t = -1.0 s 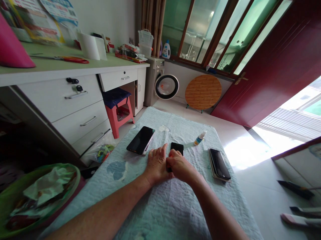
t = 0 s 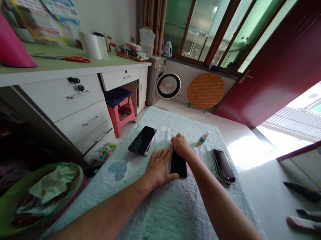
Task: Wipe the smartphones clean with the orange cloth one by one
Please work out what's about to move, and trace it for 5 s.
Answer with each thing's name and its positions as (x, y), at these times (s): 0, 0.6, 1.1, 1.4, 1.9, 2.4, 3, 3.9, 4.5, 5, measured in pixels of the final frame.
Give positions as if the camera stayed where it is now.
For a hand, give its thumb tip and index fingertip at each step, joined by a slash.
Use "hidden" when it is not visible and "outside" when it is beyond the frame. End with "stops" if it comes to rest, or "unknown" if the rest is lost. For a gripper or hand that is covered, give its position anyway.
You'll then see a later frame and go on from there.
teal smartphone with black screen: (179, 163) (178, 161) (179, 156) (178, 156) (179, 159) (178, 158) (177, 158) (178, 158) (173, 149) (179, 161)
small orange cloth: (173, 142) (173, 151) (173, 161) (173, 168) (187, 164) (187, 165) (181, 152) (186, 160) (180, 160) (183, 159)
left hand: (177, 176)/(172, 152) (176, 176)/(169, 151) (171, 172)/(167, 148) (173, 173)/(169, 149) (180, 178)/(175, 157) (180, 177)/(176, 155) (177, 176)/(176, 158) (178, 176)/(176, 157) (169, 160)/(170, 145) (176, 176)/(174, 154)
right hand: (173, 142)/(172, 144) (173, 158)/(171, 162) (171, 170)/(169, 174) (173, 170)/(170, 175) (188, 164)/(185, 165) (187, 160)/(185, 160) (181, 152)/(179, 154) (188, 156)/(187, 157) (182, 155)/(181, 156) (182, 157)/(181, 158)

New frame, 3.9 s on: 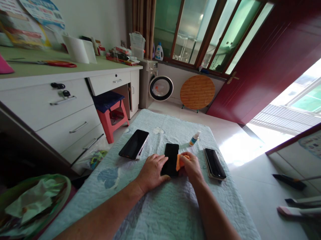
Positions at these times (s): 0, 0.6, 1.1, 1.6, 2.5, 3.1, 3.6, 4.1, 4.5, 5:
teal smartphone with black screen: (171, 159) (165, 151) (172, 163) stops
small orange cloth: (179, 161) (172, 162) (176, 160) (171, 163) (171, 164) (176, 155) (174, 164) (171, 165) (176, 155) (175, 154)
left hand: (171, 178)/(169, 159) (161, 162)/(162, 147) (169, 178)/(167, 156) (166, 183)/(167, 158) (164, 184)/(166, 160) (165, 184)/(166, 161) (168, 185)/(167, 156) (168, 184)/(167, 156) (168, 184)/(167, 155) (170, 185)/(168, 156)
right hand: (180, 157)/(180, 158) (174, 156)/(173, 157) (174, 158)/(174, 159) (169, 164)/(167, 164) (169, 164)/(167, 164) (176, 155)/(174, 155) (176, 166)/(172, 167) (171, 166)/(168, 168) (177, 155)/(174, 155) (176, 154)/(173, 155)

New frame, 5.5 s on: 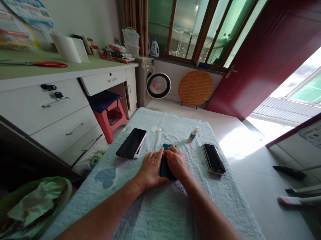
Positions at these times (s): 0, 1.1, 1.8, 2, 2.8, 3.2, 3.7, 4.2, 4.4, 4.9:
small orange cloth: (167, 154) (172, 154) (174, 153) (174, 153) (165, 153) (168, 152) (172, 151) (176, 151) (175, 159) (176, 158)
left hand: (169, 182)/(165, 148) (168, 182)/(166, 149) (168, 181)/(166, 149) (168, 182)/(166, 150) (169, 183)/(166, 150) (170, 182)/(163, 144) (169, 181)/(168, 154) stops
right hand: (166, 155)/(163, 158) (173, 153)/(170, 155) (175, 154)/(173, 155) (175, 153)/(172, 154) (164, 152)/(163, 156) (162, 155)/(160, 159) (172, 151)/(169, 152) (176, 151)/(174, 152) (175, 159)/(173, 161) (176, 159)/(174, 160)

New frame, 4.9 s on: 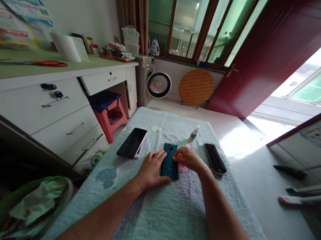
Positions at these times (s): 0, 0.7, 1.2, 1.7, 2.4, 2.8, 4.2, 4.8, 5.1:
small orange cloth: (177, 158) (178, 146) (179, 156) (178, 155) (174, 148) (173, 151) (172, 143) (167, 143) (167, 145)
right hand: (177, 159)/(175, 159) (179, 145)/(176, 146) (180, 156)/(179, 160) (179, 154)/(179, 158) (175, 149)/(171, 150) (175, 151)/(172, 152) (172, 142)/(171, 145) (169, 143)/(166, 145) (168, 144)/(166, 146)

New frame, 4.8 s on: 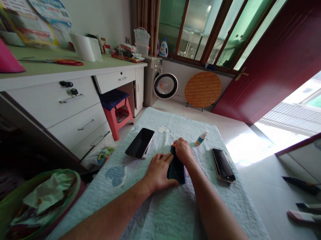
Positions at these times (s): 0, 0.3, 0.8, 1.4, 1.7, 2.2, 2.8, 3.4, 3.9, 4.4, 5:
small orange cloth: (174, 145) (174, 147) (177, 154) (181, 151) (177, 150) (182, 147) (172, 143) (175, 146) (177, 149) (174, 150) (175, 144)
right hand: (176, 145)/(173, 147) (176, 146)/(173, 148) (178, 153)/(175, 154) (182, 150)/(179, 152) (178, 150)/(175, 152) (184, 147)/(180, 147) (172, 150)/(168, 149) (172, 156)/(167, 158) (177, 148)/(175, 147) (177, 157)/(171, 155) (175, 149)/(171, 149)

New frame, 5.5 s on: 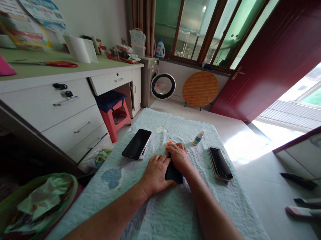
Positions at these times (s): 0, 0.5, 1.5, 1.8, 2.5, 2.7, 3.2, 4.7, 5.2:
small orange cloth: (170, 144) (169, 146) (168, 155) (168, 158) (174, 160) (174, 169) (178, 154) (179, 160) (179, 179)
left hand: (176, 184)/(173, 162) (177, 184)/(172, 163) (175, 184)/(170, 160) (173, 181)/(169, 157) (177, 184)/(172, 161) stops
right hand: (169, 153)/(165, 151) (168, 156)/(164, 155) (168, 161)/(166, 162) (169, 169)/(165, 157) (176, 165)/(172, 167) (176, 174)/(172, 176) (178, 153)/(176, 157) (179, 160)/(178, 163) (181, 181)/(177, 184)

